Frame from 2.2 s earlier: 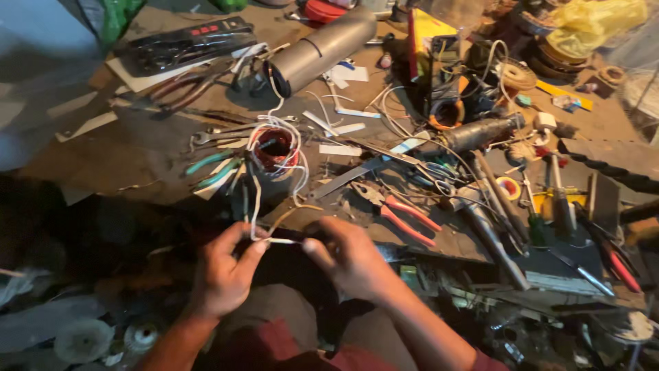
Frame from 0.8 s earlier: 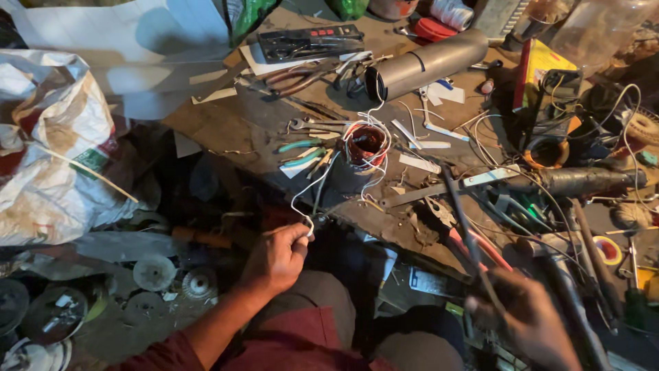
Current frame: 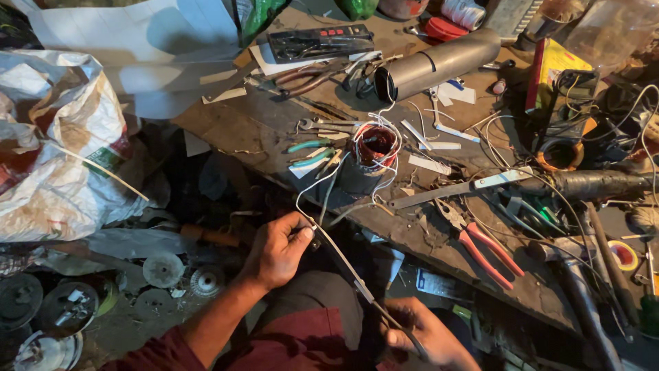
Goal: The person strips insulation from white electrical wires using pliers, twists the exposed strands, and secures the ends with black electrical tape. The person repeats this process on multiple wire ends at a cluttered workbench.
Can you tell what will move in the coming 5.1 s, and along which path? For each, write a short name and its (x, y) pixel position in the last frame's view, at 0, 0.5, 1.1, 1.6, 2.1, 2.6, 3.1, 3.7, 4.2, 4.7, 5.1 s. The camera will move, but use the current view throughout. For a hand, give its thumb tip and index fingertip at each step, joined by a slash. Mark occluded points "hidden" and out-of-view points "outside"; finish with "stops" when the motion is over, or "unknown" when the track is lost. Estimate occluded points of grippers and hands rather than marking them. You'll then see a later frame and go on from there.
white lead wire: (300, 198) (311, 206) (340, 206) (340, 206) (340, 206) (332, 213) (335, 215) (341, 214) stops
long metal scissors: (360, 285) (357, 286) (498, 244) (500, 191) (468, 207) (475, 212) stops
short white wire piece: hidden (321, 231) (295, 134) (281, 139) stops
left hand: (310, 230)/(310, 234) (308, 232)/(308, 235) (295, 136)/(296, 127) (297, 228)/(292, 208) (330, 240)/(332, 227) (344, 237)/(347, 237) (349, 240)/(350, 240) (354, 240)/(353, 239) (354, 240)/(352, 241) (351, 240)/(350, 241) (352, 246)/(350, 248)
right hand: (389, 338)/(383, 315) (376, 338)/(390, 333) (517, 289)/(522, 292) (524, 218)/(519, 215) (472, 227)/(488, 230) (430, 261)/(428, 238) (380, 262)/(379, 254) (381, 256)/(384, 250) (379, 250)/(384, 252) (370, 261)/(378, 249) (368, 254)/(374, 248)

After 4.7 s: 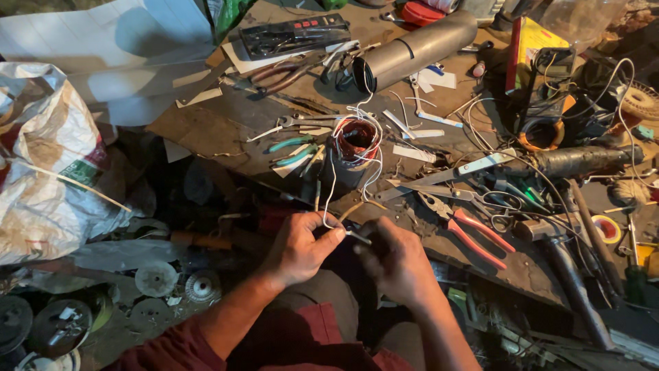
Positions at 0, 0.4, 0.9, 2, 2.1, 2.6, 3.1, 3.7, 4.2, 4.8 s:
white lead wire: (327, 204) (332, 206) (337, 202) (335, 190) (336, 189) (342, 187) (333, 178) (337, 180) (338, 180) (334, 185)
left hand: (341, 232)/(340, 233) (342, 237)/(341, 240) (341, 249)/(332, 221) (343, 219)/(346, 212) (342, 218)/(346, 210) (345, 221)/(351, 213) (347, 212)/(345, 204) (337, 214)/(344, 205) (336, 215)/(342, 209) (337, 219)/(335, 215)
right hand: (360, 252)/(368, 239) (358, 245)/(363, 238) (366, 230)/(372, 220) (362, 216)/(367, 224) (361, 222)/(367, 220) (359, 225)/(367, 228) (379, 222)/(372, 195) (361, 212)/(367, 220) (366, 231)/(358, 200) (375, 216)/(380, 201)

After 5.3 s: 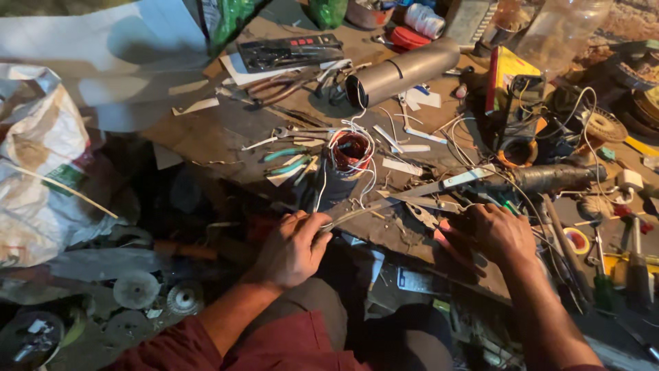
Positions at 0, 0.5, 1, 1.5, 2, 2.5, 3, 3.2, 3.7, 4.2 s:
white lead wire: (319, 196) (312, 191) (311, 190) (325, 188) (342, 184) (350, 181) (359, 179) (349, 187) (316, 204) (314, 200)
long metal scissors: (449, 207) (454, 204) (446, 269) (390, 291) (404, 263) (404, 255) (412, 248) (446, 246) (461, 209) (469, 210)
tan sleeved wire: (348, 215) (348, 216) (344, 216) (358, 216) (378, 210) (379, 207) (383, 209) (385, 209) (344, 221) (332, 221)
left hand: (328, 236)/(325, 221) (327, 226)/(324, 223) (327, 222)/(325, 225) (345, 220)/(341, 224) (367, 214)/(365, 214) (378, 213)/(382, 207) (391, 204)/(389, 201) (378, 213)/(376, 207) (318, 243)/(319, 209) (312, 244)/(318, 213)
right hand: (452, 233)/(470, 219) (476, 231)/(480, 232) (422, 328)/(426, 310) (386, 348)/(387, 320) (397, 316)/(387, 296) (391, 301)/(396, 286) (403, 290)/(402, 287) (425, 266)/(433, 254) (451, 244)/(474, 239) (341, 250)/(344, 219)

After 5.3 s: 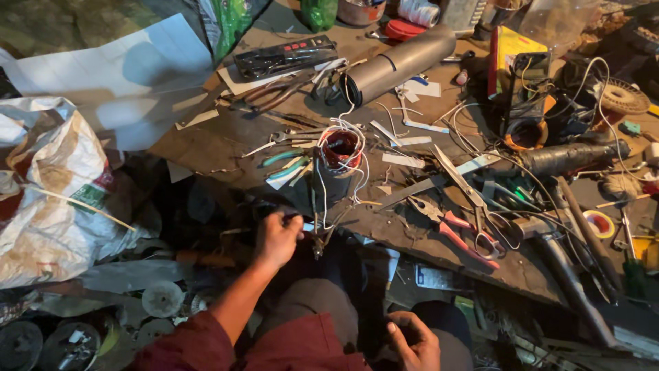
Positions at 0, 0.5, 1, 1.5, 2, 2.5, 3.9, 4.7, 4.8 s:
white lead wire: (325, 204) (325, 204) (325, 204) (325, 204) (325, 204) (356, 205) (346, 214) stops
tan sleeved wire: (338, 221) (338, 221) (338, 221) (338, 221) (338, 221) (364, 221) (351, 223) stops
left hand: (299, 219)/(301, 220) (310, 199)/(307, 190) (314, 181)/(312, 179) (317, 187)/(320, 185) (303, 190)/(307, 193) (352, 278)/(363, 272) (361, 276)/(358, 275) (360, 273)/(356, 271) (360, 272)/(355, 270)
right hand: (392, 326)/(390, 321) (394, 325)/(393, 321) (391, 325)/(391, 319) (391, 324)/(391, 319) (393, 326)/(393, 322) (427, 297)/(403, 293) (383, 316)/(372, 317) (401, 272)/(401, 275) (401, 297)/(398, 296)

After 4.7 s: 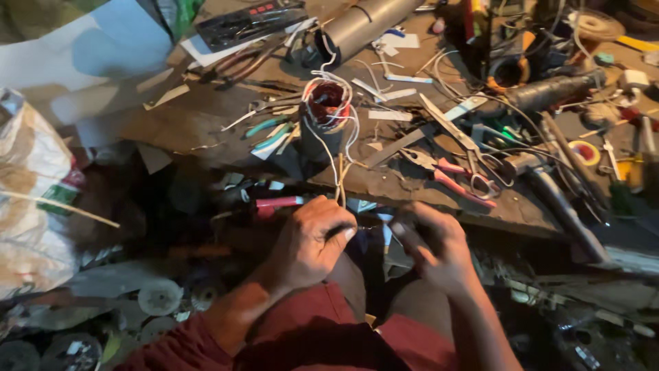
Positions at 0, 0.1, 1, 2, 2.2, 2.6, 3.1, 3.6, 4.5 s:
tan sleeved wire: (342, 181) (340, 180) (340, 193) (341, 197) (341, 198) (328, 185) (340, 193) (342, 206) (344, 208)
left hand: (352, 229)/(348, 228) (352, 228)/(347, 227) (359, 244)/(357, 247) (355, 261)/(361, 256) (357, 267)/(358, 263) (327, 239)/(331, 230) (340, 239)/(340, 239) (341, 262)/(342, 256) (363, 269)/(359, 257)
right hand: (394, 225)/(395, 228) (396, 249)/(394, 248) (374, 251)/(371, 249) (401, 275)/(404, 283) (386, 283)/(395, 302) (535, 280)/(516, 299) (446, 231)/(443, 233) (422, 94)/(423, 93) (378, 271)/(377, 263)

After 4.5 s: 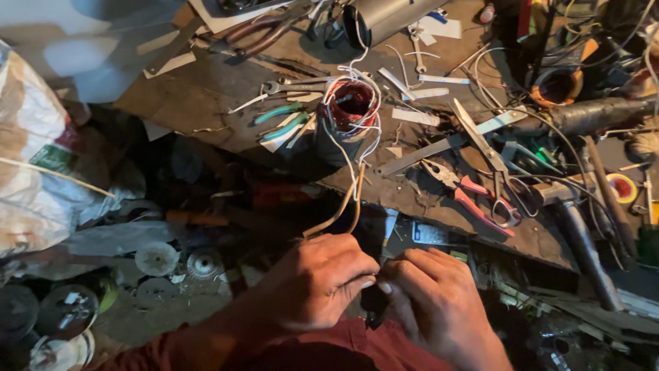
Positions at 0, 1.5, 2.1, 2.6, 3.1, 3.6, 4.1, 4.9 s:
white lead wire: (351, 171) (357, 177) (352, 175) (350, 167) (353, 165) (356, 157) (376, 148) (366, 135)
red-handled pliers: (462, 189) (462, 189) (462, 189) (481, 172) (542, 164) (408, 250) (435, 226) (495, 161)
tan sleeved wire: (358, 204) (367, 205) (363, 209) (361, 197) (368, 182) (382, 175) (396, 144) (391, 134)
left hand: (372, 286)/(370, 273) (380, 284)/(378, 278) (362, 275)/(365, 271) (364, 257)/(365, 254) (378, 220)/(377, 215) (392, 217)/(390, 211) (414, 189)/(413, 185) (406, 172)/(418, 166)
right hand: (386, 286)/(387, 278) (394, 303)/(400, 284) (460, 220)/(470, 207) (482, 183)/(497, 173) (509, 195)/(510, 174) (413, 322)/(400, 251) (421, 274)/(420, 221) (481, 200)/(480, 154)

